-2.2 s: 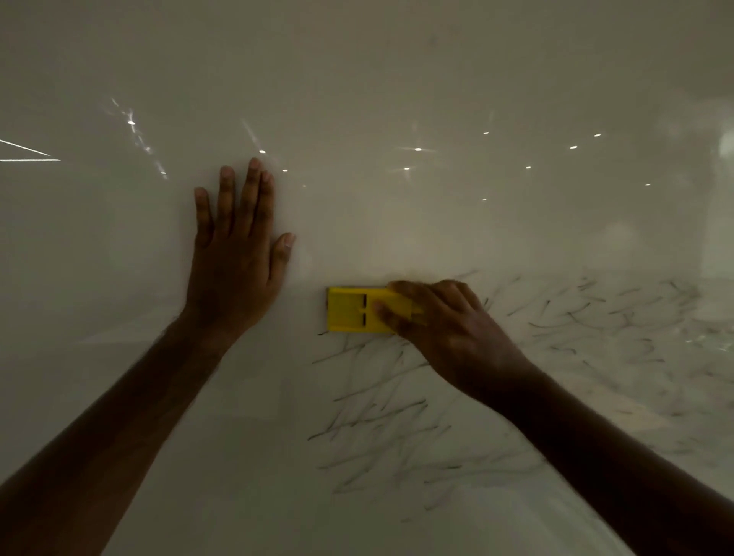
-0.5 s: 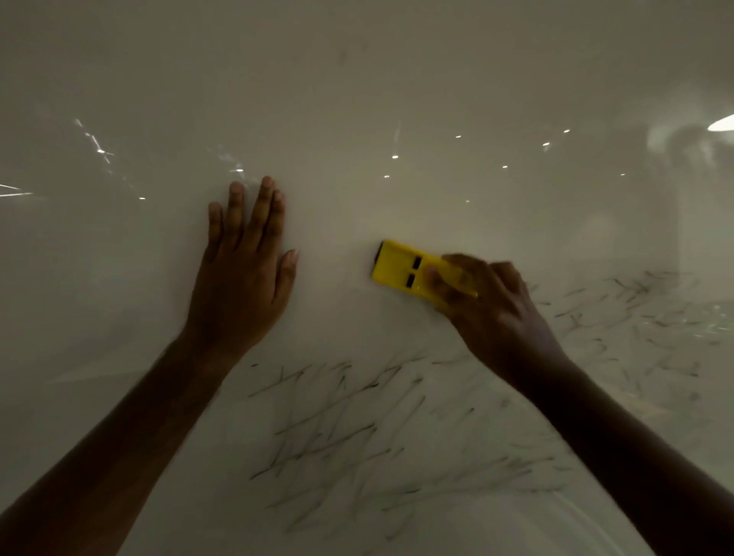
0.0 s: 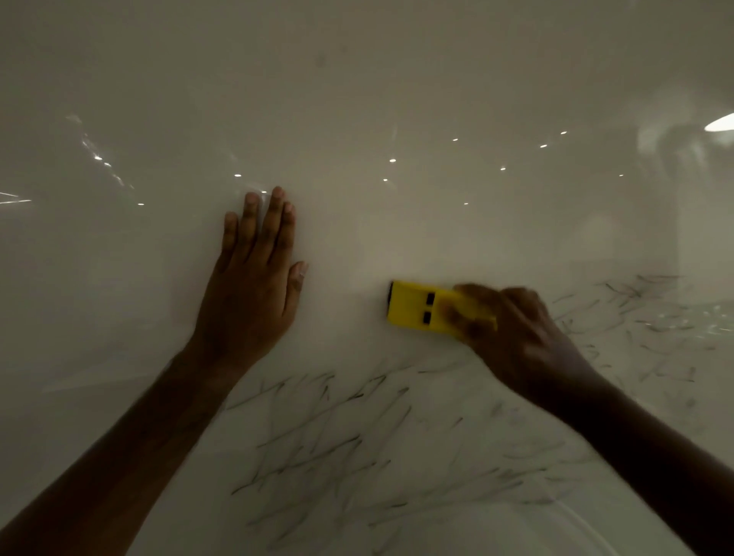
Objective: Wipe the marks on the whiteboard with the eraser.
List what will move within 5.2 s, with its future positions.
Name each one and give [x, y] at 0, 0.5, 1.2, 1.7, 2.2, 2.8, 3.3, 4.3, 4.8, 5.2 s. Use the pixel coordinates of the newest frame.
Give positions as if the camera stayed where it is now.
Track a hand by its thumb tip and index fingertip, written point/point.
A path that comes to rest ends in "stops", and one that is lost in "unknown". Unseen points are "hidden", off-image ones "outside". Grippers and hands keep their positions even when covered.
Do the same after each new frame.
yellow whiteboard eraser: [440, 311] [457, 308] [507, 249] [547, 248] [568, 251] [588, 258] [606, 245] [676, 248] [705, 250] [707, 300]
left hand: [299, 256]/[281, 201] [323, 251]/[308, 196] [364, 244]/[349, 189] [396, 241]/[378, 186] [425, 241]/[409, 186] [459, 239]/[445, 186] [474, 240]/[459, 186] [505, 238]/[489, 185] [513, 242]/[501, 187] [517, 243]/[506, 186]
right hand: [468, 320]/[452, 288] [482, 328]/[466, 296] [521, 280]/[518, 244] [562, 277]/[563, 242] [578, 284]/[581, 248] [595, 297]/[599, 262] [619, 274]/[622, 239] [680, 282]/[690, 244] [703, 284]/[717, 245] [713, 326]/[724, 292]

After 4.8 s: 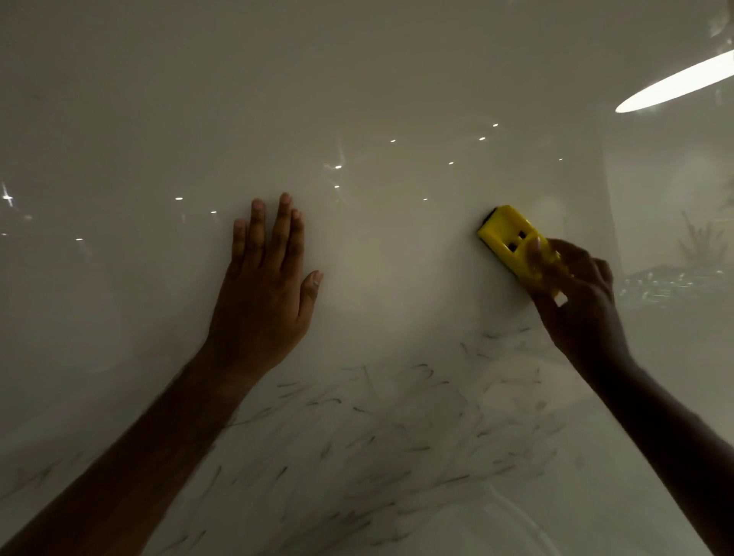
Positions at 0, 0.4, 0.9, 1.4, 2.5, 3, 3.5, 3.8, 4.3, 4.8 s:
yellow whiteboard eraser: [523, 249] [538, 298] [539, 320] [553, 340] [483, 311] [454, 339] [414, 325] [376, 393] [332, 411] [290, 395]
left hand: [313, 267]/[289, 210] [318, 267]/[295, 209] [321, 269]/[298, 210] [326, 270]/[301, 211] [330, 278]/[307, 216] [324, 281]/[309, 219] [296, 287]/[283, 227] [266, 293]/[248, 233] [238, 301]/[218, 241] [194, 309]/[170, 247]
right hand: [528, 284]/[531, 244] [547, 324]/[549, 289] [545, 350]/[547, 321] [560, 375]/[561, 335] [494, 341]/[492, 305] [465, 359]/[457, 327] [432, 348]/[421, 314] [407, 404]/[385, 376] [364, 428]/[336, 403] [330, 416]/[300, 391]

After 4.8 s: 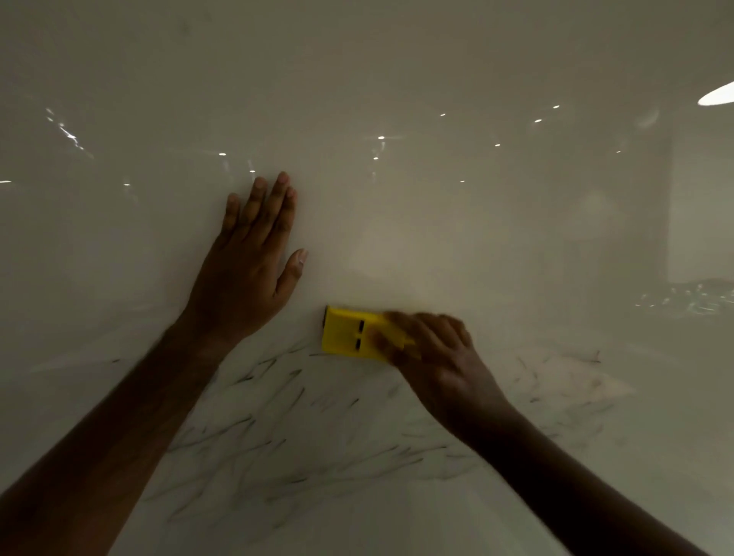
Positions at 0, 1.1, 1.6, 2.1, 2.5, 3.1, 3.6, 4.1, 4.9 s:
yellow whiteboard eraser: [372, 336] [315, 374] [281, 359] [244, 380] [194, 359] [168, 401] [128, 385] [144, 431] [174, 410]
left hand: [298, 247]/[283, 187] [235, 265]/[217, 205] [197, 267]/[177, 207] [145, 268]/[120, 208] [132, 276]/[106, 215] [90, 288]/[63, 229] [65, 297]/[43, 240] [68, 304]/[40, 247] [95, 345]/[61, 287]
right hand: [404, 360]/[383, 333] [350, 386]/[316, 364] [320, 367]/[290, 341] [280, 392]/[247, 368] [229, 376]/[196, 347] [210, 414]/[174, 389] [173, 407]/[139, 379] [186, 442]/[150, 420] [212, 425]/[179, 399]

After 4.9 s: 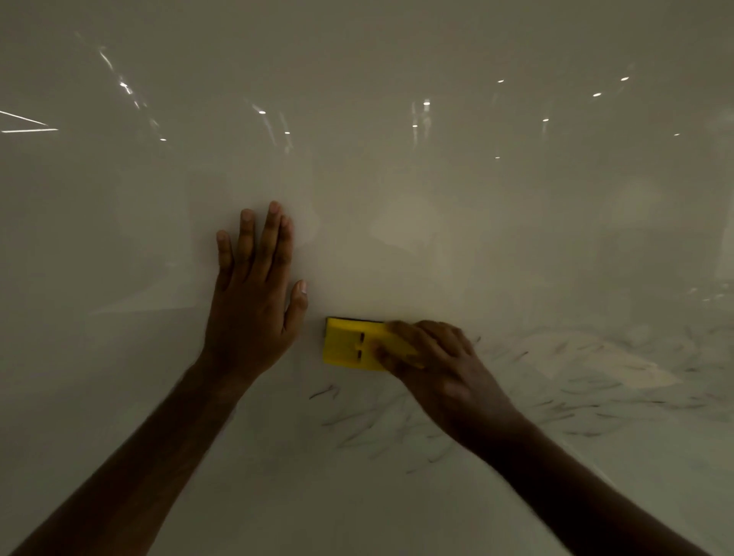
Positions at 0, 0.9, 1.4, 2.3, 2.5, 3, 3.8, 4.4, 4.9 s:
yellow whiteboard eraser: [372, 345] [382, 375] [442, 335] [493, 372] [540, 303] [582, 315] [586, 349] [628, 354] [664, 353]
left hand: [298, 277]/[278, 218] [296, 277]/[278, 218] [319, 279]/[302, 222] [395, 268]/[380, 208] [407, 267]/[394, 209] [444, 268]/[433, 207] [488, 263]/[480, 200] [542, 263]/[536, 202] [575, 268]/[575, 208]
right hand: [403, 362]/[381, 335] [416, 379]/[390, 357] [466, 354]/[446, 327] [525, 384]/[506, 357] [553, 324]/[546, 294] [594, 337]/[591, 306] [606, 368]/[598, 339] [643, 376]/[637, 346] [681, 378]/[681, 346]

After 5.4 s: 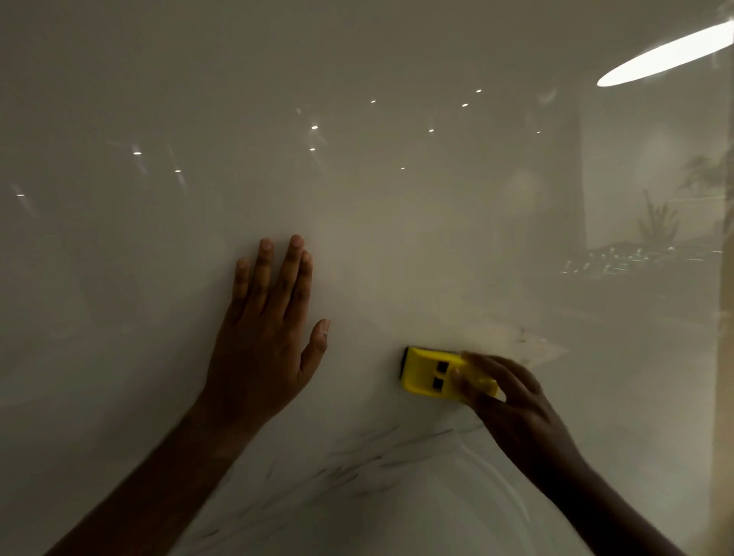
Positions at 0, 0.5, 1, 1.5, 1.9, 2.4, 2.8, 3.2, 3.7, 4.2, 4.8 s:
yellow whiteboard eraser: [450, 376] [493, 347] [510, 353] [525, 365] [528, 370] [506, 394] [517, 360] [503, 379] [485, 399] [456, 403] [469, 411]
left hand: [320, 314]/[297, 250] [339, 312]/[315, 249] [367, 317]/[348, 255] [378, 318]/[362, 255] [388, 321]/[374, 259] [388, 322]/[375, 260] [388, 324]/[378, 261] [378, 327]/[369, 263] [327, 321]/[308, 254] [288, 342]/[266, 274] [275, 353]/[250, 287]
right hand: [467, 395]/[454, 366] [512, 375]/[504, 344] [526, 375]/[527, 340] [540, 394]/[551, 351] [529, 408]/[543, 363] [514, 419]/[527, 379] [519, 389]/[542, 346] [503, 412]/[525, 364] [485, 423]/[502, 376] [463, 427]/[474, 381] [472, 445]/[489, 388]

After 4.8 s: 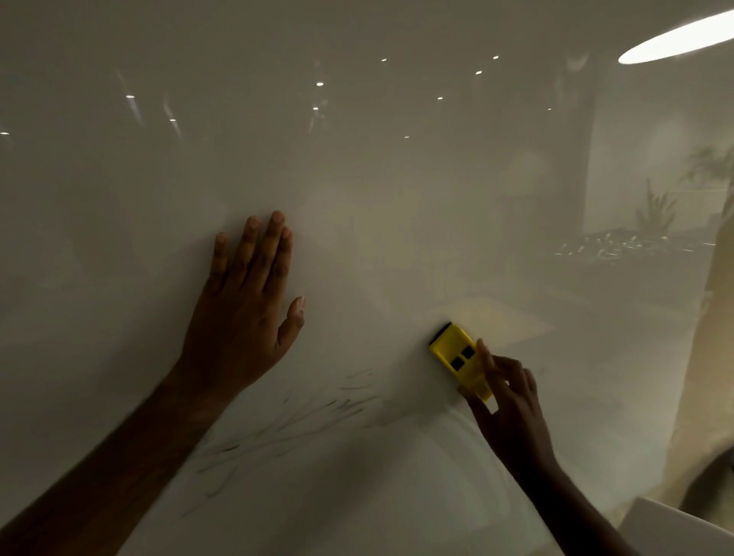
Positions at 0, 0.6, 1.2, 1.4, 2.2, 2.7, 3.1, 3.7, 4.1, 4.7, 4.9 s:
yellow whiteboard eraser: [467, 362] [559, 347] [409, 384] [409, 421] [376, 380] [374, 384] [390, 434] [338, 429] [289, 407] [248, 409] [262, 461]
left hand: [298, 292]/[278, 226] [329, 295]/[312, 227] [324, 297]/[308, 230] [283, 304]/[257, 238] [250, 307]/[206, 242] [249, 307]/[207, 243] [248, 307]/[208, 244] [223, 311]/[183, 246] [202, 310]/[160, 245] [156, 330]/[102, 266] [144, 335]/[88, 271]
right hand: [467, 393]/[489, 342] [546, 379]/[580, 335] [411, 409]/[426, 358] [416, 439]/[412, 393] [394, 388]/[381, 349] [384, 405]/[379, 359] [402, 444]/[385, 413] [354, 444]/[336, 413] [300, 435]/[284, 399] [259, 438]/[243, 400] [272, 467]/[250, 433]

